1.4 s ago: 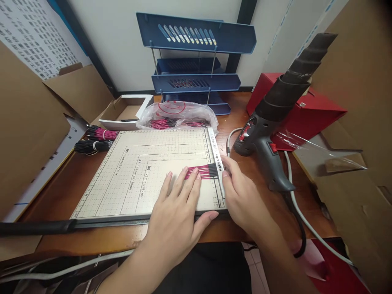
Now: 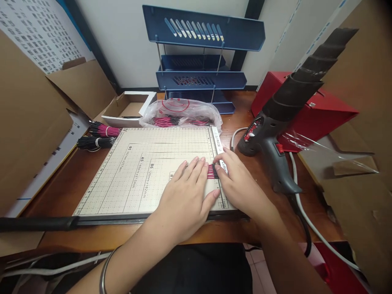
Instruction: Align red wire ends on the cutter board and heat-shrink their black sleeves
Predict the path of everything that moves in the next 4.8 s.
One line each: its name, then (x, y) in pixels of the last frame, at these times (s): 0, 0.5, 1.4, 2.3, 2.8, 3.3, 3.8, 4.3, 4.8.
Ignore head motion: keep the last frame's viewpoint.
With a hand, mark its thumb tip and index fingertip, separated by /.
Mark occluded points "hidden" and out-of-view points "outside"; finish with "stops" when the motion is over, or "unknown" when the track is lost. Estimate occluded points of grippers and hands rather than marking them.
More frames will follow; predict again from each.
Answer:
left hand: (218, 190)/(209, 164) (219, 195)/(211, 164) (220, 196)/(211, 165) (220, 194)/(213, 165) (219, 194)/(212, 165) (219, 195)/(212, 165) (219, 194)/(212, 166) (219, 194)/(213, 163) (190, 187)/(185, 163)
right hand: (220, 164)/(214, 164) (220, 166)/(216, 152) (221, 161)/(220, 148) (220, 168)/(219, 150) (222, 162)/(221, 153) (219, 160)/(216, 164) (218, 161)/(216, 166) (268, 150)/(282, 130) (269, 156)/(280, 138)

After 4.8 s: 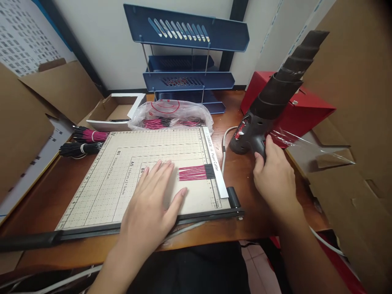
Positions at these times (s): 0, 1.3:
left hand: (183, 190)/(176, 165) (172, 182)/(173, 182)
right hand: (258, 154)/(267, 136) (273, 98)/(234, 110)

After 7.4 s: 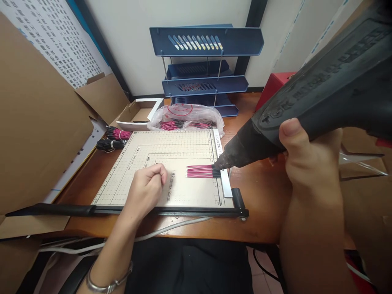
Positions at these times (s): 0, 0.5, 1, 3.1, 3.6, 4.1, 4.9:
bunch of red wires with black sleeves: (203, 171) (203, 171) (203, 171) (196, 171) stops
black heat gun: hidden (311, 105) (307, 102) hidden (299, 101) (285, 107) (292, 104)
left hand: (159, 180)/(163, 184) (154, 185)/(153, 187) (155, 185)/(153, 186) (207, 194)/(202, 167) (179, 173)/(164, 188) (182, 175)/(165, 189) (183, 175)/(166, 188)

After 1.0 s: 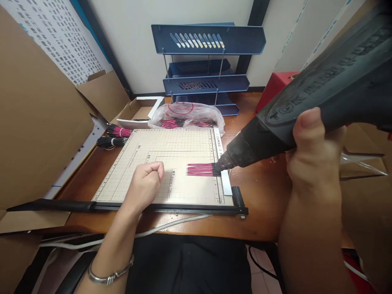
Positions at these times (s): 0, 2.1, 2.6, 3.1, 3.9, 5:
bunch of red wires with black sleeves: (203, 170) (197, 169) stops
black heat gun: (312, 100) hidden (304, 98) (290, 104) (297, 101) (297, 100)
left hand: (156, 182)/(154, 183) (209, 191)/(203, 165) (180, 171)/(165, 185) stops

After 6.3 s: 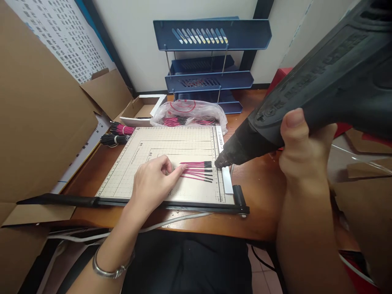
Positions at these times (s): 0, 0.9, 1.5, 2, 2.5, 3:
left hand: (183, 165)/(167, 177) (183, 163)/(175, 155) (170, 161)/(172, 162) (194, 177)/(190, 160) (191, 182)/(191, 162) (186, 163)/(180, 163)
right hand: (284, 113)/(281, 94) (288, 113)/(288, 86) (280, 114)/(285, 88) (277, 115)/(284, 91) stops

